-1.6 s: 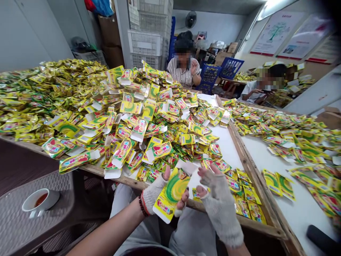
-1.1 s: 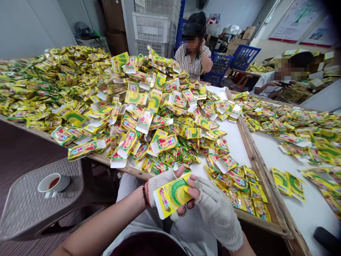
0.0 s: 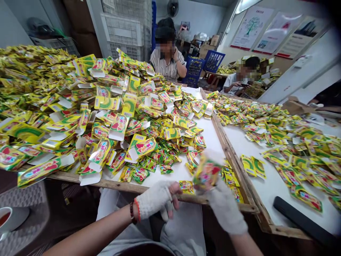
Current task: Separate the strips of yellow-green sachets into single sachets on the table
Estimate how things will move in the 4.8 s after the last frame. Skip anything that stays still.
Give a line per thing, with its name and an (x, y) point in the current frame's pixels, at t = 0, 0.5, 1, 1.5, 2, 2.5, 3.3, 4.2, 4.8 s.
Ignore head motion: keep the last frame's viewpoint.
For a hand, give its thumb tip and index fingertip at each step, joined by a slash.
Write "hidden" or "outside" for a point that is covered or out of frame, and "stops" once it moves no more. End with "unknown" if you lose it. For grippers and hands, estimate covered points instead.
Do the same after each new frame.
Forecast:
yellow-green printed carton: (143, 148) (143, 148) (143, 148) (143, 148) (136, 149) (163, 179) (167, 182) (171, 181) (171, 184)
bunch of yellow-green sachets: hidden (206, 174) (177, 177) (176, 180) (168, 179) (181, 176) (180, 182) hidden hidden
left hand: (177, 180)/(182, 194) (170, 161)/(170, 157) (175, 171)/(174, 174) (176, 177)/(176, 174) (161, 152)/(152, 135) (159, 183)/(165, 164) (160, 190)/(164, 173) (159, 189)/(165, 173) (170, 193)/(171, 172)
right hand: (212, 181)/(208, 172) (206, 176)/(207, 171) (180, 175)/(181, 176) (176, 176)/(175, 169) (169, 176)/(169, 166) (181, 174)/(182, 166) (179, 177)/(180, 181) (178, 178)/(179, 179) (174, 187)/(176, 199)

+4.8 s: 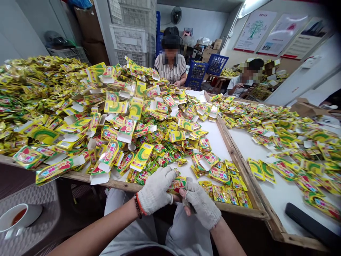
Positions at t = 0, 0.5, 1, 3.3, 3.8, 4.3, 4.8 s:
yellow-green printed carton: (177, 185) (216, 163) (253, 142) stops
yellow-green printed carton: (142, 156) (142, 156) (142, 156) (137, 156) (156, 176) (167, 181) (171, 182)
bunch of yellow-green sachets: hidden (173, 170) (185, 163) (186, 180) (187, 177) (178, 180) (179, 180)
left hand: (176, 194)/(177, 173) (177, 166)/(175, 164) (184, 162)/(181, 162) (148, 155)/(152, 157) (152, 185)/(156, 170) (163, 188)/(164, 172) (164, 191)/(168, 174)

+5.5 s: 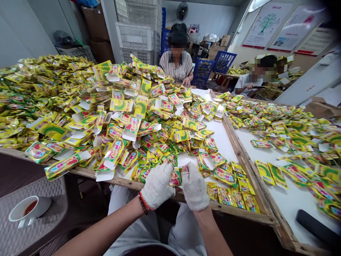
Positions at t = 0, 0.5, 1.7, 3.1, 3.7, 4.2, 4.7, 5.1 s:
yellow-green printed carton: (176, 177) (179, 183) (238, 161) hidden hidden hidden hidden hidden
bunch of yellow-green sachets: hidden hidden (169, 162) (184, 175) (184, 176) (179, 173) (187, 181) (188, 178)
left hand: (176, 186)/(171, 170) (171, 190)/(176, 174) (171, 164)/(169, 161) (188, 173)/(184, 173) (188, 180)/(187, 175) (185, 173)/(184, 170) (182, 168)/(184, 178) (187, 174)/(185, 177)
right hand: (184, 168)/(182, 173) (185, 181)/(182, 179) (236, 174)/(223, 170) (187, 172)/(189, 175) (188, 174)/(188, 179) (206, 177)/(204, 175) (193, 177)/(190, 181) (186, 177)/(184, 168)

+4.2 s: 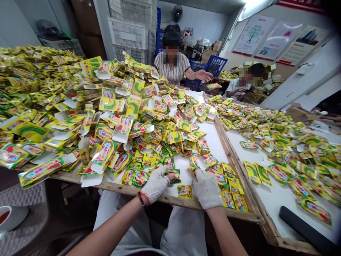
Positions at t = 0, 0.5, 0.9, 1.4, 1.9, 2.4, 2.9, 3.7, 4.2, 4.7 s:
yellow-green printed carton: hidden hidden hidden (173, 135) (173, 172) (174, 183) (174, 182) (178, 186) (177, 189) (215, 165)
bunch of yellow-green sachets: (172, 176) (180, 184) (181, 180) (189, 176) (191, 175) (189, 182) (188, 181) hidden hidden hidden
left hand: (178, 175)/(177, 172) (175, 171)/(177, 181) (180, 177)/(178, 179) (179, 140)/(179, 129) (175, 179)/(173, 155) (165, 187)/(177, 171) (166, 188)/(176, 170) (165, 190)/(176, 174) (176, 197)/(178, 178) (158, 162)/(159, 158)
right hand: (198, 178)/(196, 176) (186, 180)/(183, 183) (179, 179)/(177, 170) (191, 173)/(189, 172) (191, 172)/(188, 170) (188, 173)/(188, 175) (191, 179)/(191, 177) (186, 184)/(184, 186) (179, 191)/(180, 205) (220, 178)/(215, 179)

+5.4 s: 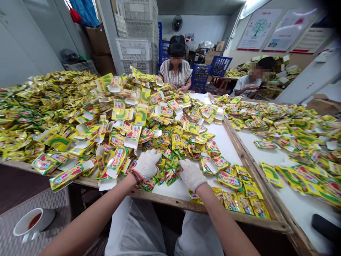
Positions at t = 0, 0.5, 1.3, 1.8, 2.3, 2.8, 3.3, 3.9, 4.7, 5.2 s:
yellow-green printed carton: hidden hidden hidden (167, 162) (171, 173) (172, 174) (180, 178) (182, 182) (182, 180) hidden
bunch of yellow-green sachets: (172, 167) (176, 174) (180, 179) (187, 174) (188, 175) (190, 176) (191, 175) (189, 180) hidden hidden
left hand: (155, 165)/(159, 160) (175, 170)/(176, 170) (180, 175)/(179, 178) (172, 160)/(170, 152) (169, 174)/(171, 165) (172, 187)/(172, 166) (180, 189)/(178, 171) (176, 188)/(181, 172) (184, 182)/(180, 178) (169, 158)/(170, 155)
right hand: (180, 172)/(179, 166) (180, 172)/(182, 175) (184, 175)/(183, 175) (185, 173)/(185, 170) unknown

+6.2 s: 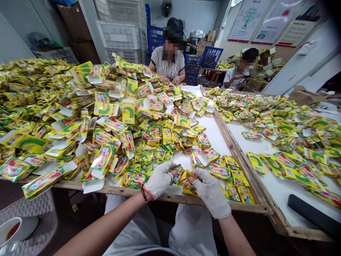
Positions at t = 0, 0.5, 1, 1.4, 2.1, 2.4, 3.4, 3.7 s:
yellow-green printed carton: (209, 155) (209, 155) (211, 154) (213, 160) (175, 176) (178, 180) (184, 183) (184, 184)
bunch of yellow-green sachets: (186, 180) (184, 178) (197, 182) (224, 177) (210, 177) hidden hidden hidden
left hand: (178, 170)/(179, 170) (184, 176)/(182, 171) (197, 157)/(202, 154) (206, 163)/(207, 160) (180, 187)/(174, 167) (174, 189)/(175, 170) (174, 188)/(179, 171) (174, 187)/(179, 172)
right hand: (192, 176)/(189, 175) (184, 176)/(184, 167) (197, 182)/(199, 177) (224, 175)/(217, 168) (210, 175)/(208, 169) unknown

